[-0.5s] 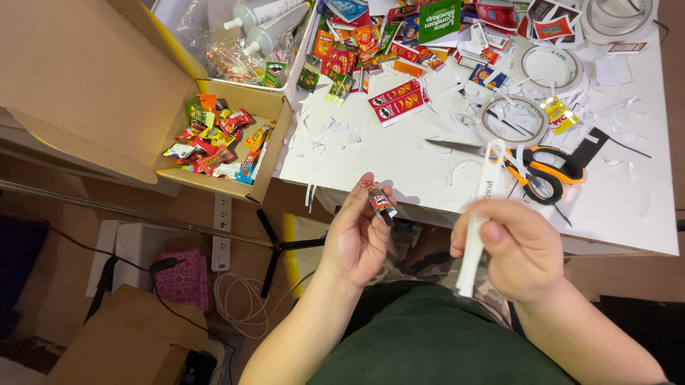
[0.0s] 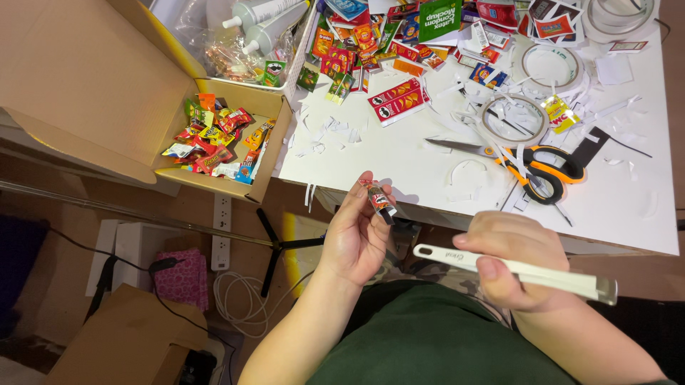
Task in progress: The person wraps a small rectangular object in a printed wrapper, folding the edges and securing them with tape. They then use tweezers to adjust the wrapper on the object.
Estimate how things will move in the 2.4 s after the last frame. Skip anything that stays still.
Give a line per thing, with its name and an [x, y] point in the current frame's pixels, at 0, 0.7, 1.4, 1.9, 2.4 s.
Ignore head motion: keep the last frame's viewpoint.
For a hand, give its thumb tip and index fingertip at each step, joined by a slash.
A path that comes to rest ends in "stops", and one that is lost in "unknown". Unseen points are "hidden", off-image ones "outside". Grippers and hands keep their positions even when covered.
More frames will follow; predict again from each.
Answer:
white Cricut tweezers: [514, 271] [478, 280] [473, 280] [459, 249] [437, 257]
right hand: [483, 253]/[460, 240] [443, 262]/[451, 251] [435, 262]/[445, 259] [430, 251]/[448, 241] [418, 249]/[418, 246]

